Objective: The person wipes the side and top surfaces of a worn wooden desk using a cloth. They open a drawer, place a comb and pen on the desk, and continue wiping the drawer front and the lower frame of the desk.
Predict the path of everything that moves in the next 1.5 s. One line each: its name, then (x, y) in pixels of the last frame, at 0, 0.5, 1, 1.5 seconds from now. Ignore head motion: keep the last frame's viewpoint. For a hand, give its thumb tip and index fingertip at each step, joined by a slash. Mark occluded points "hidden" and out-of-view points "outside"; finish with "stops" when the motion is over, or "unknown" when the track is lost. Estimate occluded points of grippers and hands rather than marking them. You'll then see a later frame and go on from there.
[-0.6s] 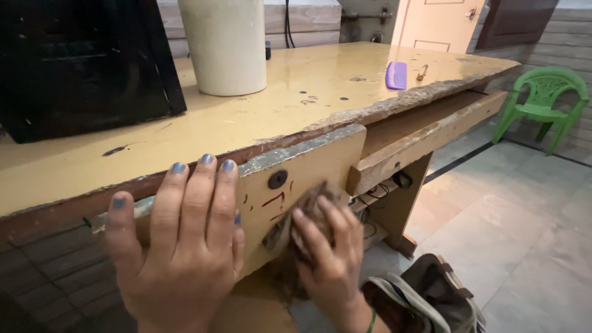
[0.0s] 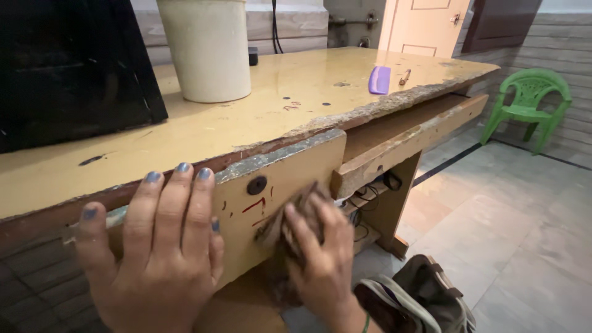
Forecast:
brown cleaning cloth: (294, 225) (280, 241) (169, 272) (84, 243)
left hand: (205, 224)/(195, 177) (188, 225)/(192, 180) (85, 314)/(108, 227) outside
right hand: (288, 241)/(291, 200) (280, 262)/(289, 213) (152, 301)/(150, 263) (114, 247)/(73, 173)

